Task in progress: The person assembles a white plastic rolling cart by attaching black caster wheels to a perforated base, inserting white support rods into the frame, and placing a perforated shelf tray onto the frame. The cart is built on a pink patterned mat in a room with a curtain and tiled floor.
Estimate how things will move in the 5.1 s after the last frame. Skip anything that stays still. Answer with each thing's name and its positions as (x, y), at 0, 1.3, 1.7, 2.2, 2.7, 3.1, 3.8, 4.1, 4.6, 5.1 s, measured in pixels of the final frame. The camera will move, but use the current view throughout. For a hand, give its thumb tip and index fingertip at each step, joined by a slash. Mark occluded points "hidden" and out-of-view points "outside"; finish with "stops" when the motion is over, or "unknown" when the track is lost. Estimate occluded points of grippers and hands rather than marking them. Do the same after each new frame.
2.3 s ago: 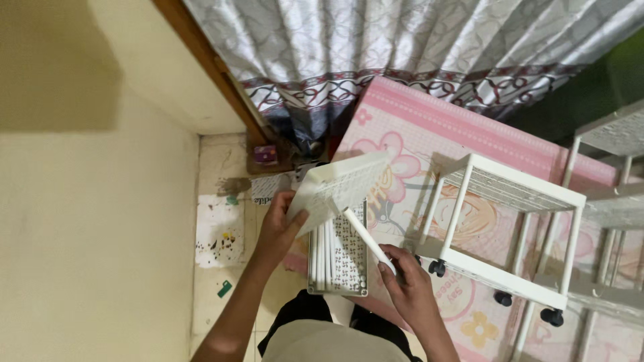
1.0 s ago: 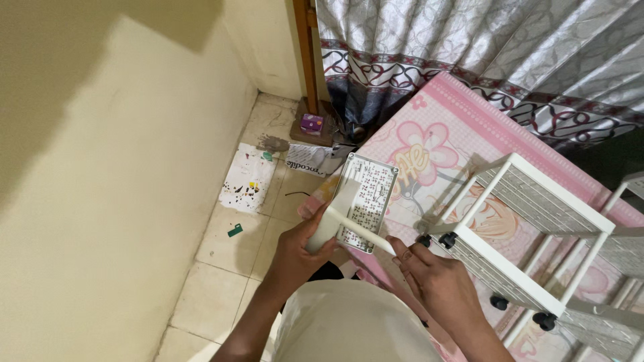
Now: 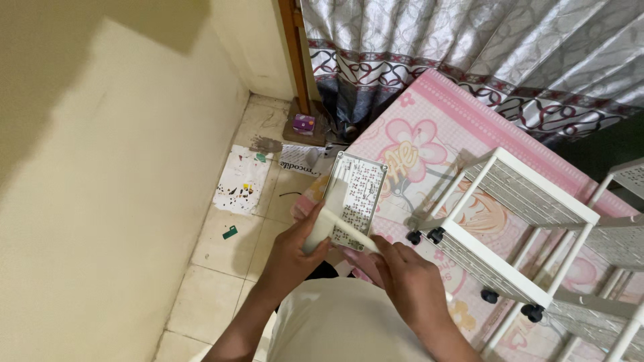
white perforated shelf tray: (326, 215) (368, 118) (403, 119) (415, 140) (414, 134) (413, 134) (420, 136) (417, 141) (408, 96) (345, 150)
white support rod: (366, 241) (372, 177) (390, 183) (389, 195) (385, 186) (385, 187) (387, 195) (384, 199) (378, 179) (354, 243)
white support rod: hidden hidden hidden hidden hidden hidden (364, 214) (393, 218) (411, 194) (374, 164)
left hand: (328, 242)/(322, 200) (339, 165)/(343, 149) (368, 151)/(378, 141) (370, 161)/(385, 158) (361, 159)/(381, 148) (362, 159)/(379, 151) (402, 159)/(408, 146) (410, 160)/(410, 153) (379, 127)/(382, 111) (331, 184)/(334, 170)
right hand: (375, 262)/(377, 238) (382, 194)/(383, 177) (393, 193)/(396, 185) (389, 204)/(393, 197) (368, 207)/(373, 199) (338, 222)/(346, 218) (358, 238)/(365, 237) (381, 239)/(388, 240) (407, 219)/(416, 207) (369, 188)/(381, 158)

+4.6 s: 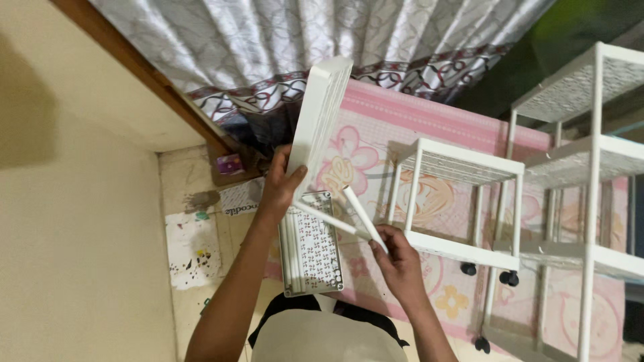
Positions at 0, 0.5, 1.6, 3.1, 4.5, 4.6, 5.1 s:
white perforated shelf tray: (318, 126) (279, 216) (241, 278) (268, 288) (275, 233) (275, 220) (301, 128)
white support rod: (328, 219) (332, 310) outside outside (340, 308) (335, 291) (353, 127)
white support rod: (365, 219) (315, 221) (308, 282) (355, 304) (355, 280) (355, 271) (353, 208)
left hand: (304, 168)/(300, 151) (283, 256)/(279, 239) (257, 283)/(215, 249) (298, 327)/(295, 313) (292, 269)/(290, 263) (287, 264)/(266, 234) (297, 195)/(289, 181)
right hand: (373, 246)/(375, 230) (323, 246)/(320, 209) (333, 288)/(315, 265) (387, 322)/(360, 288) (351, 285)/(343, 268) (345, 275)/(339, 257) (343, 211)/(332, 196)

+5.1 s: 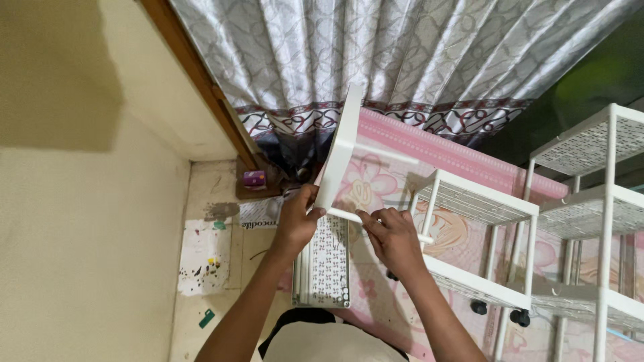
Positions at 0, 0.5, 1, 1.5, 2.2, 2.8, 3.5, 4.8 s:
white perforated shelf tray: (339, 149) (347, 142) (357, 154) (345, 155) stops
white support rod: (385, 154) (389, 139) (399, 150) (391, 147) (387, 147) (387, 147) (394, 143) (391, 143)
white support rod: (378, 225) (374, 210) (373, 217) (364, 216) (361, 215) (361, 215) hidden hidden
white support rod: hidden hidden hidden hidden (310, 266) (331, 244) (360, 203) (352, 201)
left hand: (325, 209)/(320, 196) (332, 199)/(328, 194) (335, 205)/(331, 202) (326, 208)/(327, 199) (296, 248)/(303, 239) (311, 223)/(313, 215) (331, 186)/(330, 177) (331, 192)/(328, 184)
right hand: (368, 228)/(359, 213) (364, 213)/(363, 203) (368, 235)/(371, 218) (325, 273)/(325, 264) (312, 274)/(316, 274) (331, 262)/(338, 259) (370, 216)/(371, 206) (360, 201)/(354, 206)

